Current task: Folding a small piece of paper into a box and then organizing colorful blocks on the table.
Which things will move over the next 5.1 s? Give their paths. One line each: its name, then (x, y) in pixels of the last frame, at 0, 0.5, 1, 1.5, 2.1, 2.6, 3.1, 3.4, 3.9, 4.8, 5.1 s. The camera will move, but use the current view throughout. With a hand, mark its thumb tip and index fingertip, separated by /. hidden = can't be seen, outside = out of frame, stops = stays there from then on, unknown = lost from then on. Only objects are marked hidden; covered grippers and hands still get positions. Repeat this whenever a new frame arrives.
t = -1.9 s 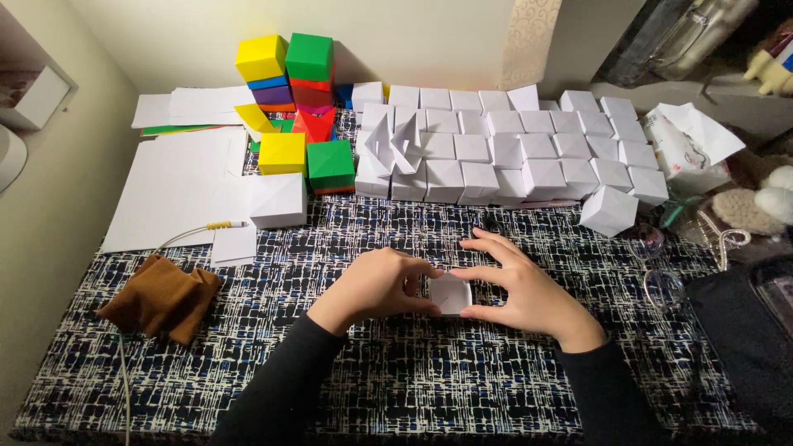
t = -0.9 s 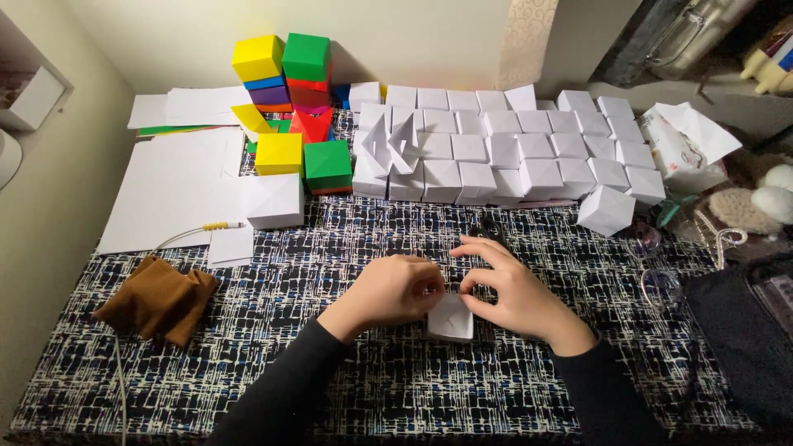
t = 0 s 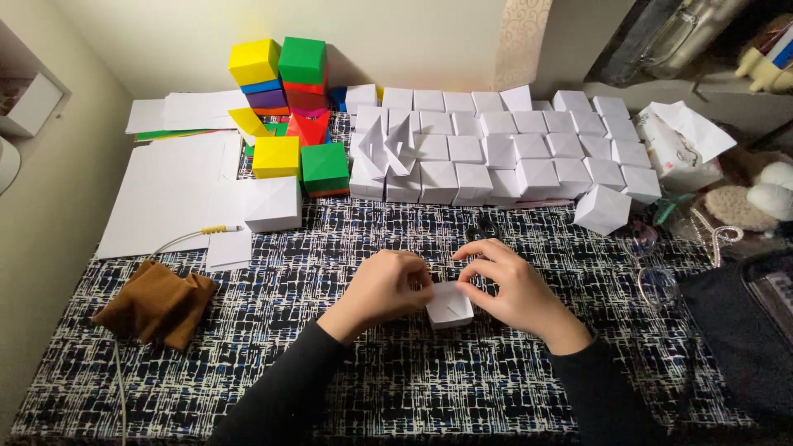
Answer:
small open white paper box: (449, 305) (441, 285) (462, 253) (557, 221) (577, 221) stops
closed white paper cube: (602, 211) (602, 211) (602, 211) (602, 211) (602, 211) (621, 214) (615, 210) (614, 209) (614, 209) (612, 202) (609, 204)
left hand: (432, 291)/(422, 293) (426, 273)/(422, 268) (426, 260)/(424, 251) (426, 274)/(428, 266) (427, 277)/(429, 269) stops
right hand: (462, 285)/(465, 288) (455, 308)/(445, 263) (481, 279)/(483, 232) (575, 238)/(576, 212) (598, 239)/(594, 226) (627, 239)/(634, 198) (624, 219)/(614, 197) (645, 220)/(648, 206) (638, 283)/(641, 295) (600, 209)/(668, 174) (596, 214)/(667, 175)

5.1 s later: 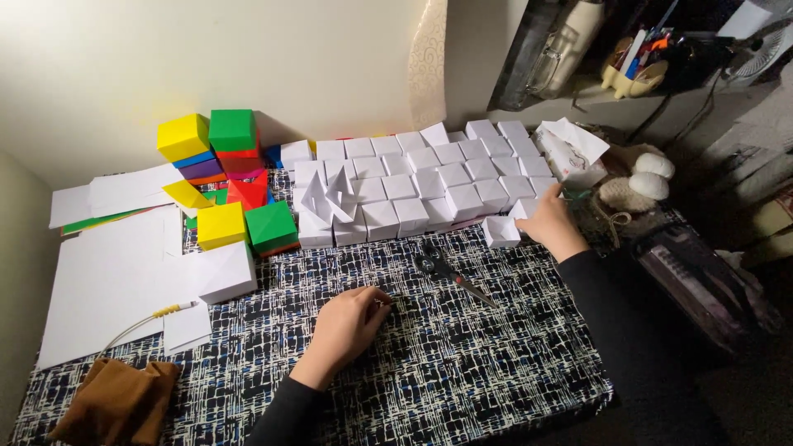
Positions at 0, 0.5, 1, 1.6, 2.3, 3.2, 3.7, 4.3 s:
small open white paper box: (501, 232) (501, 232) (501, 232) (514, 226) (518, 218) stops
closed white paper cube: (525, 212) (543, 215) (547, 213) (561, 212) stops
black-handled scissors: (450, 275) (450, 275) (450, 275) (450, 275) (450, 275) (450, 275) (445, 269) (441, 261)
right hand: (516, 223)/(562, 182) (540, 226)/(583, 184) (541, 225)/(572, 196) (508, 239)/(532, 215) (512, 233)/(529, 217) (521, 231)/(522, 233) (454, 271)/(457, 269) (450, 262)/(452, 256)

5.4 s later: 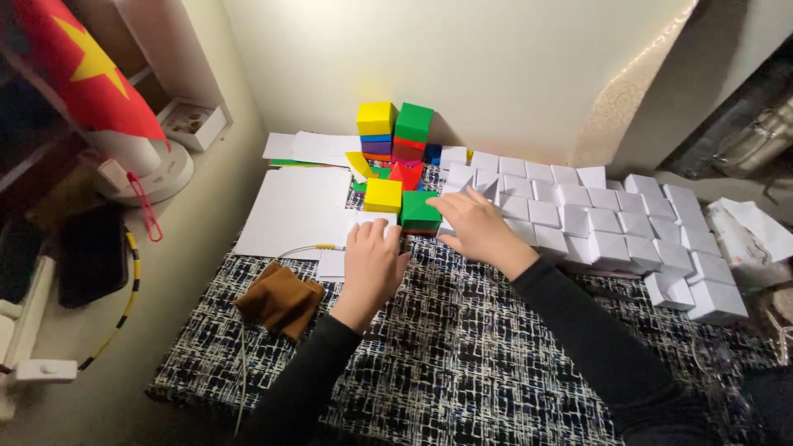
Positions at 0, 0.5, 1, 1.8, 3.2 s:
green paper box with red-orange base: (420, 212) (417, 213) (399, 205) (401, 228) (401, 228)
yellow paper box: (383, 196) (383, 196) (383, 196) (378, 198) (407, 195)
large white paper box: (377, 225) (382, 232) (392, 240) (398, 254) (401, 253)
left hand: (406, 256)/(397, 232) (396, 257)/(368, 225) (396, 262)/(372, 217) (377, 256)/(369, 223) (393, 246)/(378, 235)
right hand: (442, 237)/(430, 201) (430, 234)/(401, 181) (407, 229)/(379, 168) (368, 200)/(372, 171) (396, 210)/(381, 181)

